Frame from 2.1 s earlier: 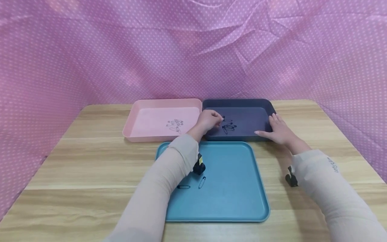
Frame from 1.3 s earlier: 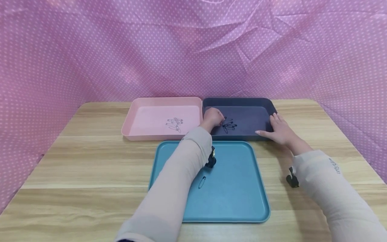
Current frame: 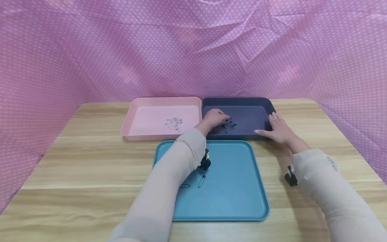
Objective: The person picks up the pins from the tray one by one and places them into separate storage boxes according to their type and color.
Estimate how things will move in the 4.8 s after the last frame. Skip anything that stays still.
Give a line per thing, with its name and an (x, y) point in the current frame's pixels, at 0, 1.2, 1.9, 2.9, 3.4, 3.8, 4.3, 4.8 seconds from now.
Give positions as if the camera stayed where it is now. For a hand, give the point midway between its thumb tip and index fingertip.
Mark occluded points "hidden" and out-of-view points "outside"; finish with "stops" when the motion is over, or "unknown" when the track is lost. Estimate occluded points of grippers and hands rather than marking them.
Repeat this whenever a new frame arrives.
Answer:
black safety pin: (184, 186) (184, 186) (184, 186) (184, 186) (184, 187) (184, 187) (189, 171) (204, 148)
left hand: (224, 117) (206, 137) (192, 162) (180, 183) (179, 186) (179, 185) (184, 169) (200, 147)

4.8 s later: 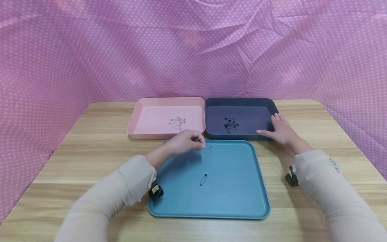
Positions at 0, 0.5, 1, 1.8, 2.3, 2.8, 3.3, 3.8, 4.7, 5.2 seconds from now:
black safety pin: (207, 147) (219, 133) hidden hidden hidden hidden hidden hidden hidden hidden
left hand: (202, 146) (214, 129) (224, 123) (231, 121) (234, 119) (233, 117) (231, 116) (224, 124) (211, 153) (205, 168)

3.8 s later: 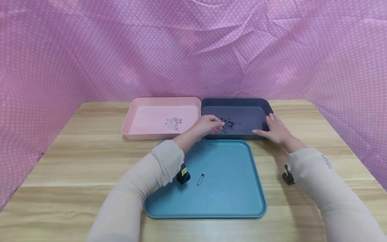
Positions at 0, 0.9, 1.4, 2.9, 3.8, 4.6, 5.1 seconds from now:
left hand: (220, 124) (208, 152) (202, 167) (195, 177) (217, 136) (223, 120) (225, 117)

